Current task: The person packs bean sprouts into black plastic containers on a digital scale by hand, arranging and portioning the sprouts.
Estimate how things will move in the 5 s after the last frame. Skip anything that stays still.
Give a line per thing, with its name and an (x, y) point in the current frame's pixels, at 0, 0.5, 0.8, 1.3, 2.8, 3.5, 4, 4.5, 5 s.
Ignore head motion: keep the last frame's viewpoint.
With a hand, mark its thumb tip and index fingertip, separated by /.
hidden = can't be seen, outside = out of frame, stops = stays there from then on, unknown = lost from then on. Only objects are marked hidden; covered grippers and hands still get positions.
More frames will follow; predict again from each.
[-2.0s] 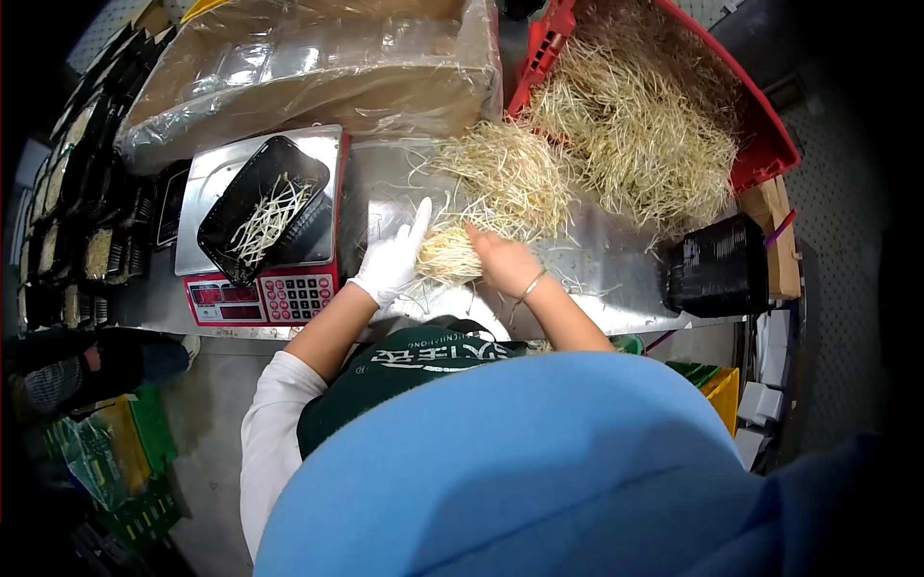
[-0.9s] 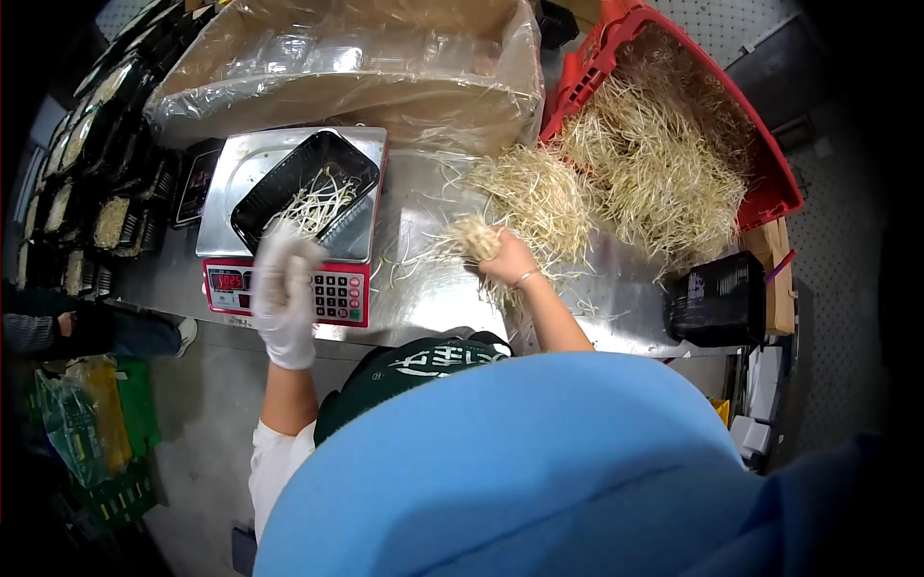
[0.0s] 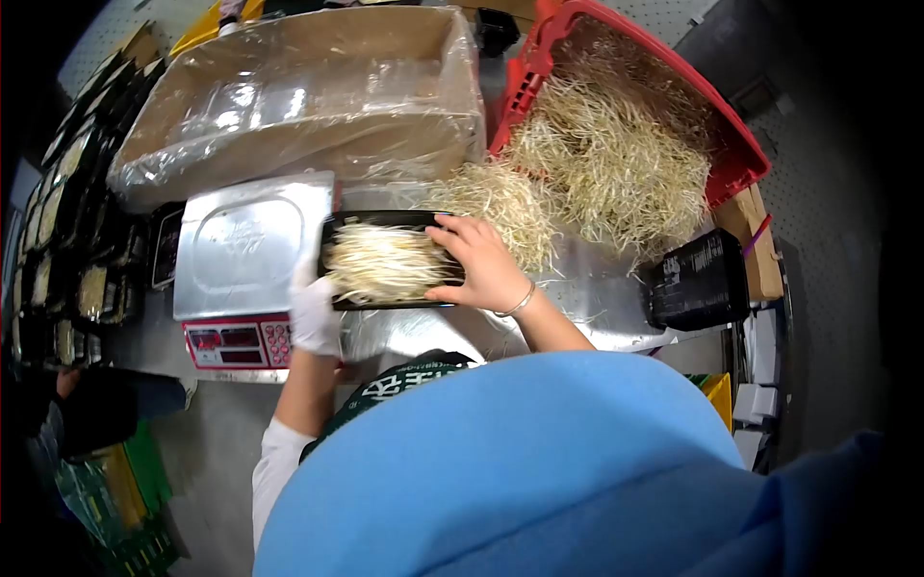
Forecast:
black plastic tray: (393, 260) (286, 252) stops
bunch of bean sprouts: (387, 263) (289, 256) stops
bunch of bean sprouts: hidden (488, 214) (481, 199) (454, 281) (452, 290) (454, 287) (468, 290) (447, 298) (440, 275)
left hand: (337, 282)/(330, 230) (230, 318)/(199, 292) (394, 308)/(376, 275) (383, 306)/(384, 290) (420, 327)/(447, 306) (427, 297)/(431, 246) (405, 295)/(425, 253) (394, 348)/(396, 292) (401, 327)/(396, 286)
right hand: (432, 292)/(435, 231) (470, 234)/(481, 189) (484, 223)/(494, 185) (490, 276)/(486, 232) (482, 283)/(479, 245) (471, 309)/(472, 259) (524, 280)/(511, 249) (480, 303)/(490, 246) (459, 297)/(464, 249)

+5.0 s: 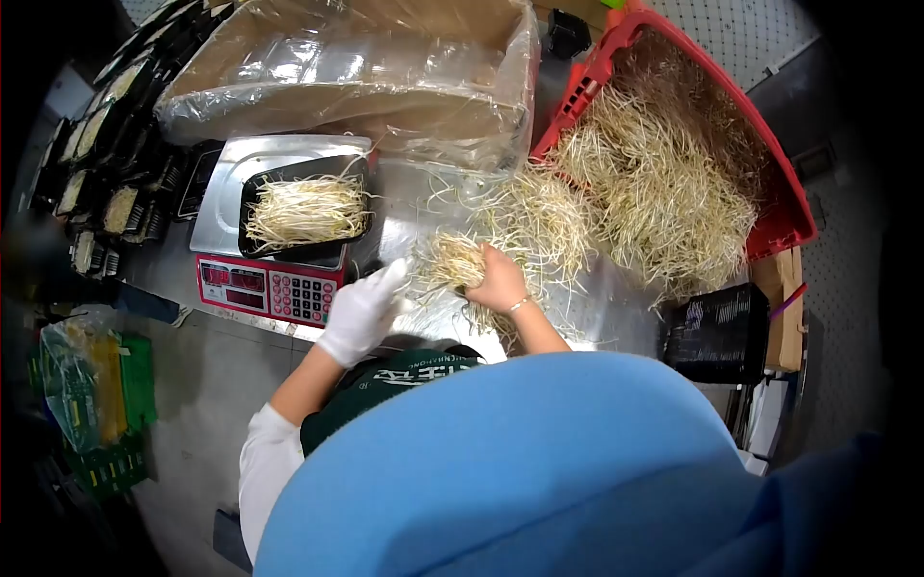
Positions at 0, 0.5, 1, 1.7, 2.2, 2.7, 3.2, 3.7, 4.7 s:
black plastic tray: (306, 206) (308, 207) (266, 217) (280, 213) (261, 217) (280, 213) (284, 213) (286, 217) (275, 213)
bunch of bean sprouts: (456, 263) (395, 166) (273, 213) (291, 211) (255, 217) (303, 211) (300, 210) (278, 218) (288, 211)
left hand: (400, 304)/(403, 262) (261, 241)/(259, 198) (210, 179)/(229, 159) (268, 214)/(268, 160) (159, 190)/(169, 171) (301, 239)/(290, 166) (298, 244)/(290, 162) (212, 212)/(218, 169) (286, 255)/(278, 168)
right hand: (470, 289)/(487, 242) (406, 206)/(442, 141) (287, 239)/(273, 185) (323, 235)/(316, 164) (286, 266)/(270, 202) (349, 232)/(339, 186) (415, 210)/(401, 188) (319, 221)/(312, 184) (302, 234)/(302, 162)

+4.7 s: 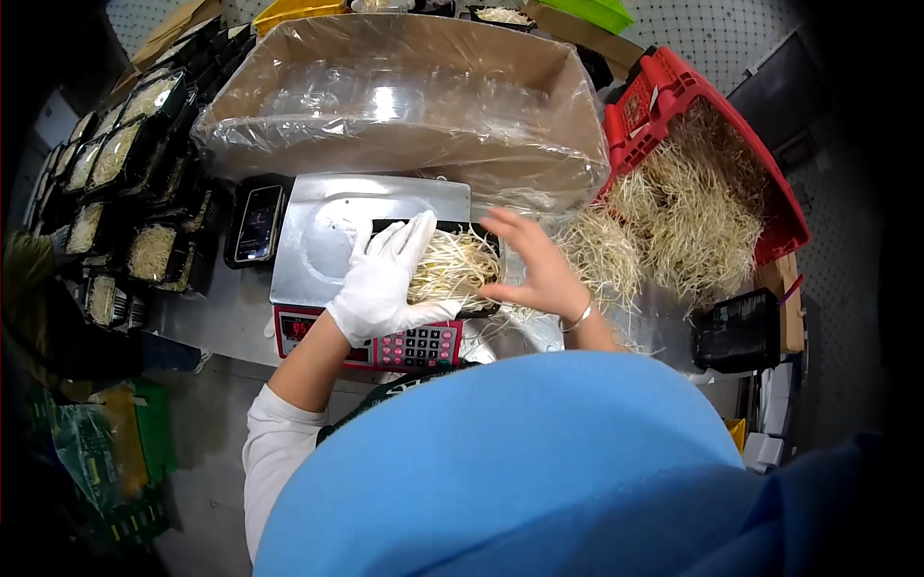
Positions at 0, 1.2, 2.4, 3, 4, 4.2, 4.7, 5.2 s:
clear plastic lid: hidden hidden hidden hidden hidden (428, 120) (541, 158) (425, 269)
bunch of bean sprouts: (449, 267) (416, 273) (416, 273) (421, 270) hidden hidden (420, 286) (420, 286)
left hand: (447, 311)/(427, 220) (335, 251)/(326, 210) (325, 245)/(326, 213) (434, 291)/(425, 223) (428, 280)/(423, 225) (432, 279)/(423, 220) (445, 324)/(408, 215) (351, 259)/(364, 217)
right hand: (480, 292)/(480, 221) (465, 248)/(461, 238) (478, 226)/(472, 214) (421, 261)/(433, 239) (400, 135)/(403, 101) (410, 110)/(418, 102) (587, 119)/(581, 102) (525, 267)/(516, 218)

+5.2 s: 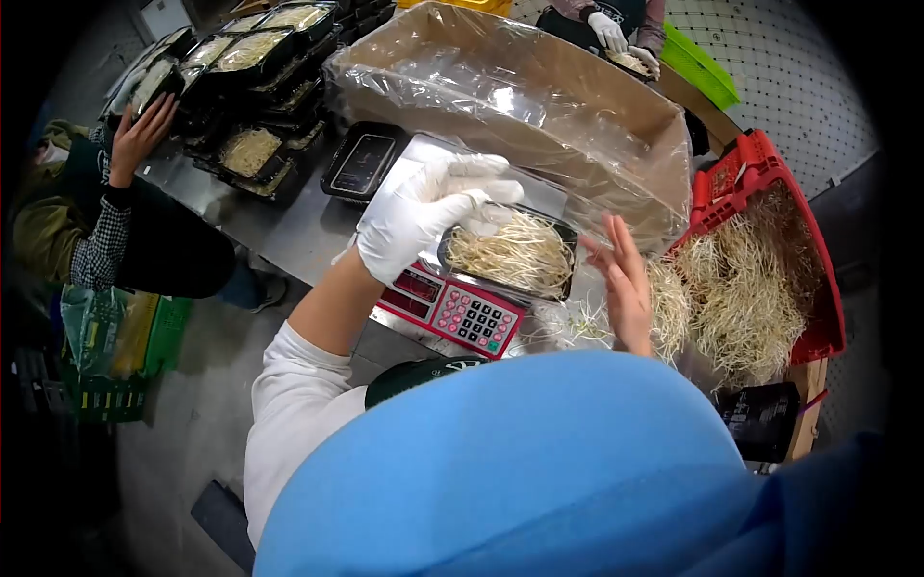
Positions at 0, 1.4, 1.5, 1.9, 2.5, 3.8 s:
black plastic tray: (508, 251) (506, 251) (505, 251) (493, 237) (505, 255) (314, 158)
clear plastic lid: (531, 231) (507, 248) (507, 249) (495, 237) (504, 255) (302, 154)
bunch of bean sprouts: (510, 252) (504, 252) (504, 253) (495, 240) (505, 255) (310, 157)
left hand: (480, 193)/(498, 168) (470, 201)/(478, 197) (470, 203)/(479, 197) (449, 214)/(453, 204) (474, 260)/(475, 277) (297, 185)/(308, 199)
right hand: (608, 263)/(612, 219) (559, 227)/(555, 224) (558, 228)/(554, 224) (564, 221)/(568, 227) (512, 171)/(528, 190) (537, 224)/(543, 209)

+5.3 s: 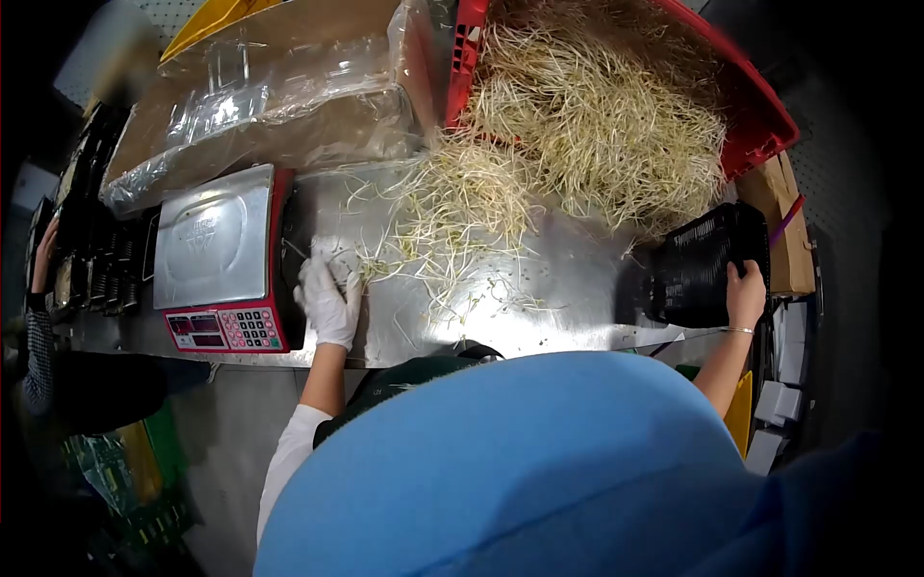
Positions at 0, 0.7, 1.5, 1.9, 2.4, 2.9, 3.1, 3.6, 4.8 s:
black plastic tray: (742, 264) (211, 240) stops
bunch of bean sprouts: (465, 195) (465, 195) (465, 195) (465, 195) (465, 195) (465, 195) (451, 200) (440, 244) (444, 251)
left hand: (358, 280)/(322, 254) (174, 275)/(179, 262) (388, 248)/(389, 248) (355, 283)/(339, 244) (375, 321)/(341, 276) (384, 274)/(377, 239) (374, 275)/(378, 252) (423, 260)/(398, 201) (424, 286)/(421, 215)
right hand: (733, 262)/(744, 262) (425, 243)/(434, 233) (525, 332)/(527, 318) (489, 304)/(488, 299) (414, 318)/(408, 312) (529, 256)/(537, 233) (472, 185)/(483, 148) (448, 255)/(454, 205) (444, 211)/(466, 177)

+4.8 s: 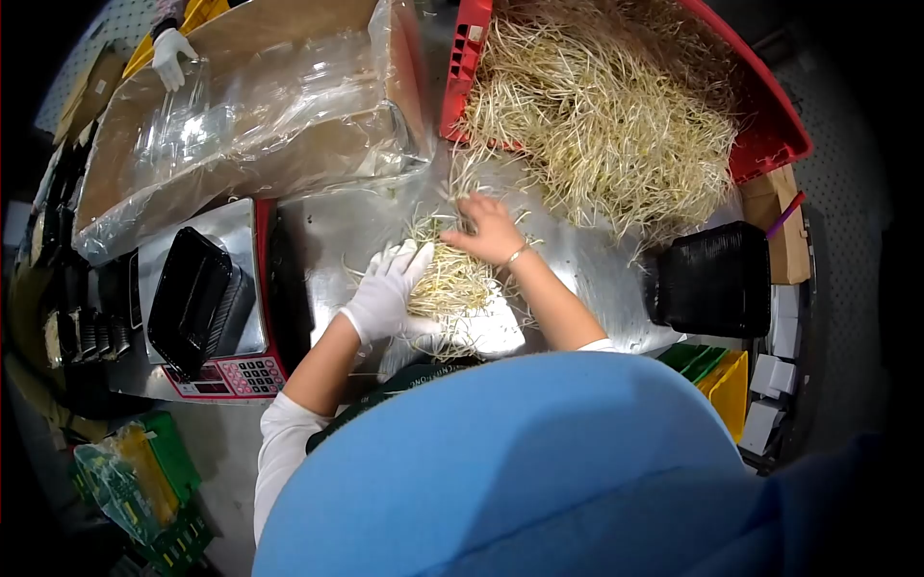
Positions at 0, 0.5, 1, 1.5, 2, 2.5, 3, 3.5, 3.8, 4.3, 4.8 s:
black plastic tray: (196, 301) (196, 301) (196, 301) (196, 301) (196, 301) (196, 301) (196, 301) (196, 301) (196, 301) (196, 301) (360, 310)
bunch of bean sprouts: (448, 274) (413, 286) (424, 285) (428, 284) (448, 242) (420, 321) (436, 315) (444, 320) (423, 326) (399, 302) (406, 324)
left hand: (434, 323)/(424, 246) (376, 325)/(367, 277) (358, 337)/(345, 296) (375, 315)/(373, 284) (409, 261)/(406, 229) (388, 374)/(406, 354) (407, 315)/(407, 276) (357, 347)/(367, 315) (380, 385)/(373, 323) (313, 381)/(285, 352) (309, 338)/(300, 271)
right hand: (447, 236)/(466, 193) (452, 281)/(447, 236) (501, 297)/(496, 257) (485, 297)/(488, 261) (492, 253)/(497, 214) (445, 328)/(436, 274) (453, 335)/(454, 282) (511, 315)/(507, 272) (463, 337)/(474, 273) (427, 325)/(435, 279) (469, 327)/(444, 281)

